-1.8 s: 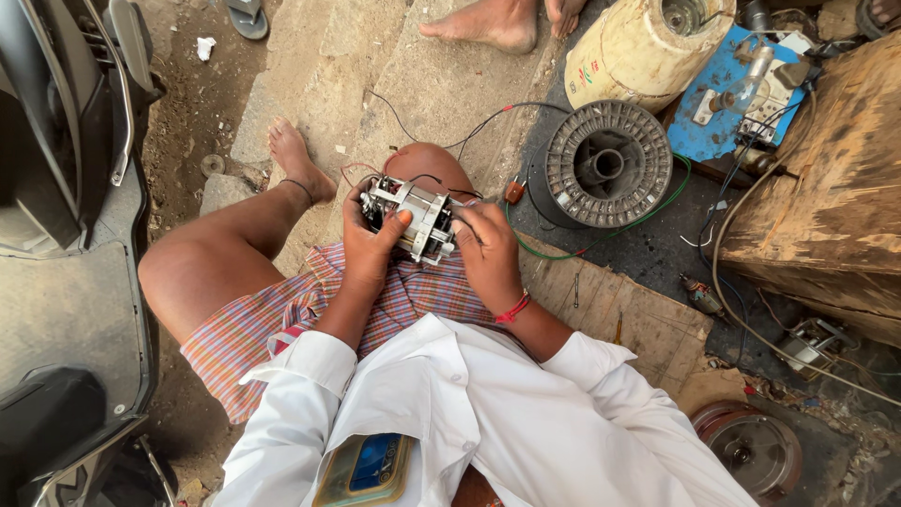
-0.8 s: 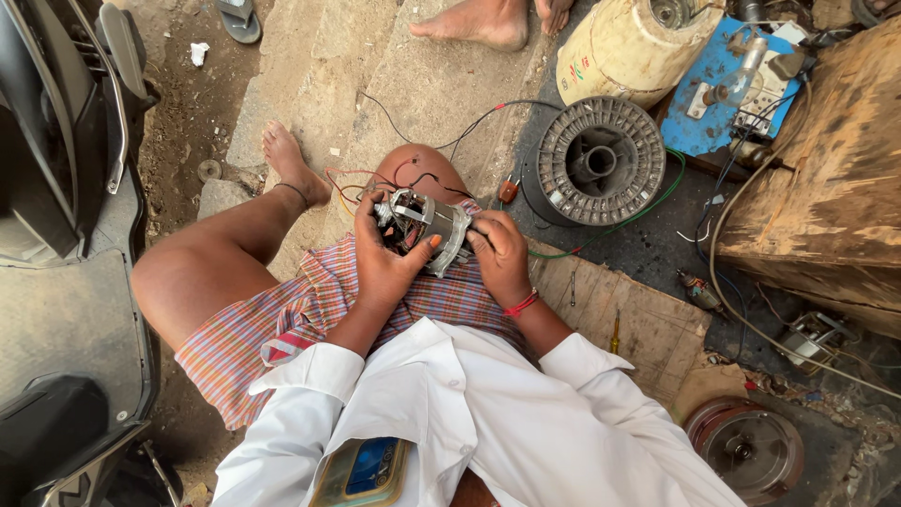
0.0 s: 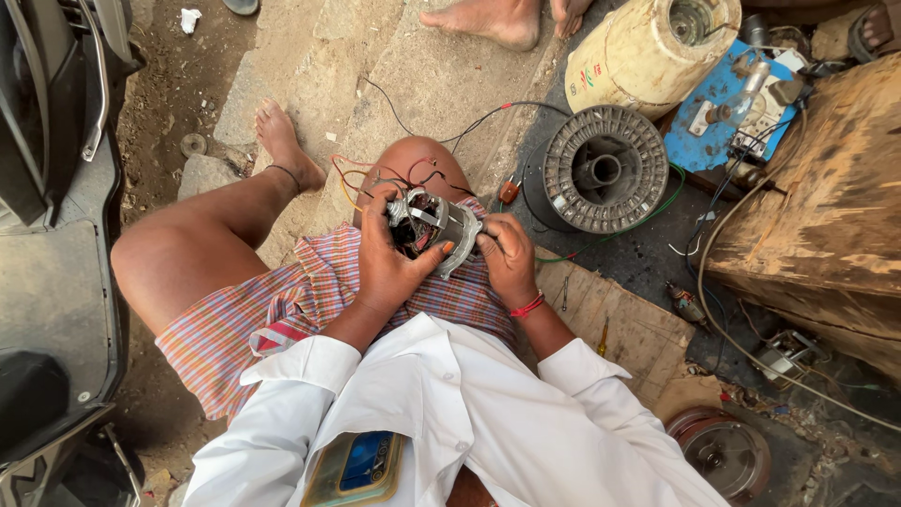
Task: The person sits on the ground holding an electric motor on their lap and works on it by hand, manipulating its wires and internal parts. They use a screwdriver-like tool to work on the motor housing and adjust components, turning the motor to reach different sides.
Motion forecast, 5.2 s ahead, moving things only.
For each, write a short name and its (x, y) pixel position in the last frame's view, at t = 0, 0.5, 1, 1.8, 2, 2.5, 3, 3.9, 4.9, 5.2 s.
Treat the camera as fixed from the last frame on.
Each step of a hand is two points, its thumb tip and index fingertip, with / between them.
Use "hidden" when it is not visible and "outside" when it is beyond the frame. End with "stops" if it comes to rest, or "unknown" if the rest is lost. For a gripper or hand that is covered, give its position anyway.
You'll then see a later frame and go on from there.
grey metal electric motor with wires: (434, 230) (434, 233) (437, 233) (443, 222) (441, 219) (442, 218) (445, 220) (449, 216) (442, 210) (442, 210)
small black-handled screwdriver: (490, 235) (492, 238) (494, 240) (499, 228) (497, 225) (500, 227) (502, 226) (503, 220) stops
left hand: (449, 247)/(395, 189) (449, 252)/(399, 194) (451, 253)/(397, 193) (453, 243)/(403, 182) (450, 242)/(401, 182) (454, 240)/(405, 181) (455, 241)/(404, 181) (454, 240)/(414, 180) (448, 234)/(404, 174) (449, 233)/(405, 172)
right hand: (477, 236)/(478, 228) (478, 242)/(479, 235) (480, 238)/(482, 230) (484, 233)/(483, 223) (482, 230)/(480, 220) (482, 224)/(483, 214) (486, 229)/(484, 221) (483, 226)/(484, 221) (481, 221)/(481, 212) (476, 218)/(481, 208)

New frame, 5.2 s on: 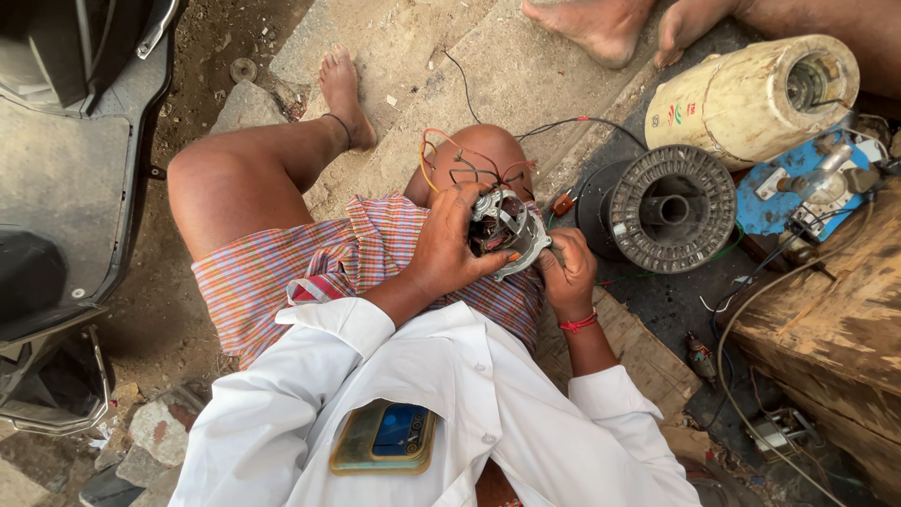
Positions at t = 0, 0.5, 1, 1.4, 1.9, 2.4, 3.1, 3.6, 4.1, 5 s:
grey metal electric motor with wires: (507, 231) (507, 239) (522, 216) (489, 167) (472, 163) (494, 217) (481, 244) (476, 241) (481, 245) (468, 246)
small black-handled screwdriver: (556, 253) (551, 259) hidden hidden hidden hidden (522, 260) (524, 264) (526, 267) (600, 382)
left hand: (510, 258)/(485, 186) (510, 263)/(489, 195) (521, 240)/(499, 166) (472, 182)/(447, 104) (458, 181)/(432, 102) (492, 234)/(460, 159) (486, 265)/(461, 201) (480, 264)/(455, 201) (481, 266)/(457, 203) (472, 260)/(444, 203)
right hand: (537, 247)/(542, 238) (541, 252)/(542, 245) (552, 233)/(551, 219) (527, 187)/(524, 180) (513, 184)/(510, 177) (532, 234)/(532, 222) (516, 261)/(524, 257) (510, 263)/(516, 260) (516, 263)/(526, 260) (591, 373)/(601, 373)

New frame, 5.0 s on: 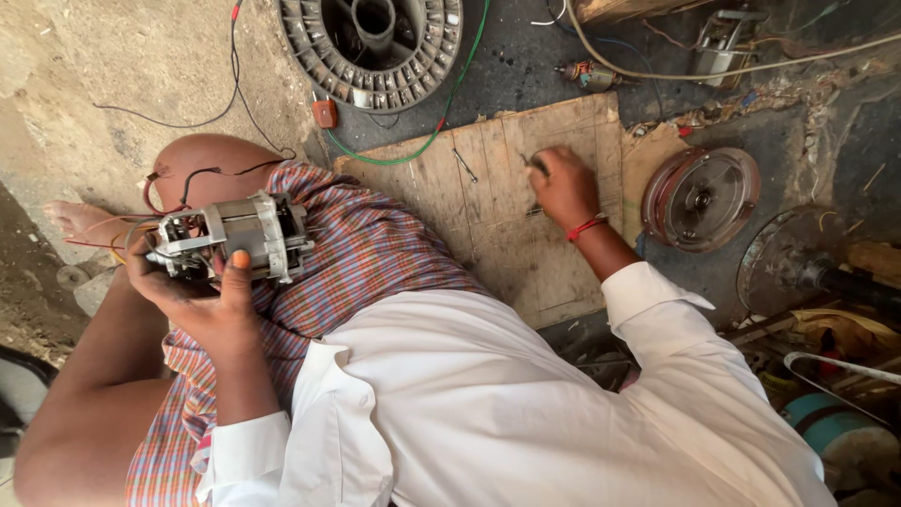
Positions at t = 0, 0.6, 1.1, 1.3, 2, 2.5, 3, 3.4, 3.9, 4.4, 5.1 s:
grey metal electric motor with wires: (232, 241) (238, 227) (235, 222) (237, 219) (225, 215) (202, 216) (144, 236) (155, 229) (157, 231) (169, 222) (127, 182)
small black-handled screwdriver: (536, 165) (470, 161) (407, 166) (352, 185) (280, 154) (203, 159) (67, 204) (191, 250) (177, 259) (175, 266) (154, 236)
left hand: (243, 253)/(152, 238) (252, 235)/(157, 215) (234, 223)/(160, 197) (228, 220)/(164, 196) (200, 210)/(151, 191) (135, 219)/(146, 199) (53, 254)/(97, 202) (62, 258)/(101, 200) (65, 263)/(99, 198) (80, 256)/(116, 199) (44, 222)/(83, 175)
right hand: (521, 167)/(529, 156) (467, 166)/(479, 165) (397, 180)/(400, 173) (357, 200)/(360, 194) (289, 169)/(282, 165) (218, 176)/(215, 169) (94, 225)/(96, 212) (196, 262)/(185, 242) (183, 269)/(175, 254) (196, 288)/(188, 262) (157, 241)/(139, 231)

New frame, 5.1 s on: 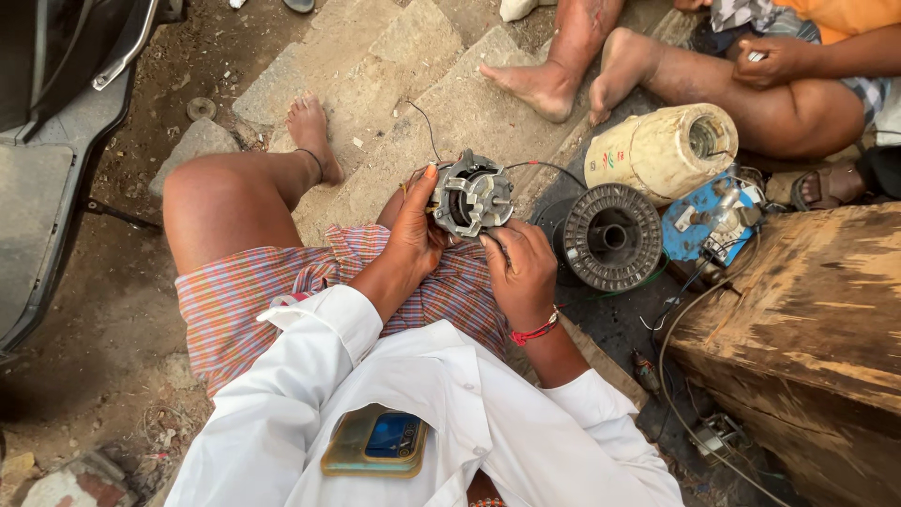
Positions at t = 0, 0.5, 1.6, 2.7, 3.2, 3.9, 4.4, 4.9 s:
grey metal electric motor with wires: (469, 196) (467, 184) (490, 150) (496, 148) (499, 168) (495, 178) (494, 182) (492, 188)
small black-handled screwdriver: (491, 237) (503, 226) (526, 201) (508, 220) hidden hidden hidden hidden
left hand: (429, 168)/(450, 170) (422, 161)/(453, 174) (431, 136)/(482, 145) (432, 139)/(483, 141) (430, 153)/(483, 154) (427, 162)/(477, 162) (428, 163)/(480, 161) (430, 169)/(478, 166)
right hand: (484, 238)/(494, 230) (491, 224)/(499, 217) (514, 201)/(527, 192) (480, 224)/(536, 194) (470, 214)/(545, 201) (465, 216)/(558, 205) stops

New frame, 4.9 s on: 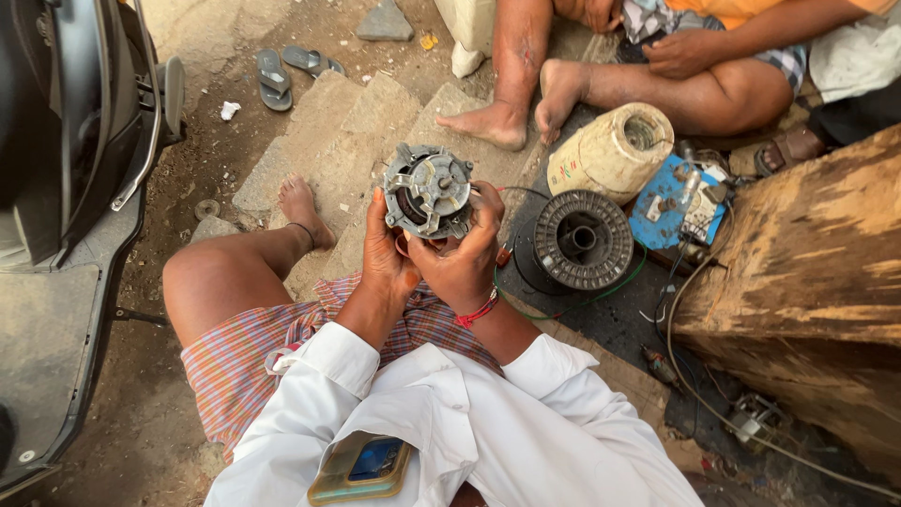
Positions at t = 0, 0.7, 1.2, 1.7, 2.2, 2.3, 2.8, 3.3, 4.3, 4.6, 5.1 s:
grey metal electric motor with wires: (428, 192) (433, 230) (467, 248) (476, 248) (477, 249) (478, 249) (479, 250) (480, 250) stops
yellow-handled tester screwdriver: hidden (573, 411) (571, 400) (563, 286) (535, 273) (535, 274) (530, 272) (524, 272) (528, 263) stops
left hand: (374, 190)/(420, 180) (401, 207)/(438, 209) (433, 224)/(467, 229) (443, 222)/(475, 230) (447, 223)/(477, 232) (448, 222)/(478, 232) stops
right hand: (407, 226)/(475, 188) (593, 358)/(600, 351) (560, 411)/(575, 412) (570, 311)/(580, 295) (547, 296)/(547, 282) (545, 295)/(545, 283) (538, 299)/(534, 285) (521, 296)/(535, 286) (526, 283)/(548, 272) (524, 282)/(540, 257) (527, 281)/(539, 250)

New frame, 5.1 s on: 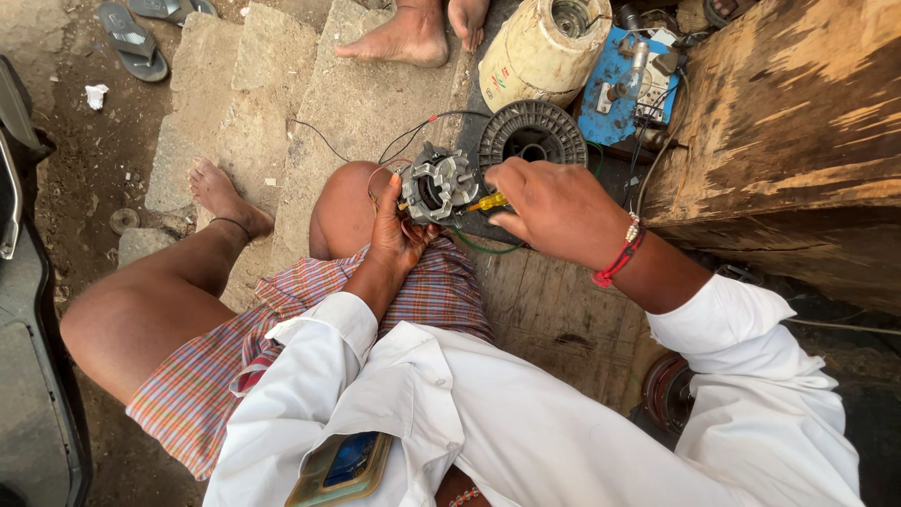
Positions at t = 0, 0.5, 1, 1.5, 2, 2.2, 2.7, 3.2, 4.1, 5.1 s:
right hand: (494, 224)/(499, 186) (495, 226)/(501, 190) (493, 226)/(516, 198) (493, 220)/(519, 192) (490, 222)/(511, 193) (498, 223)/(500, 193) stops

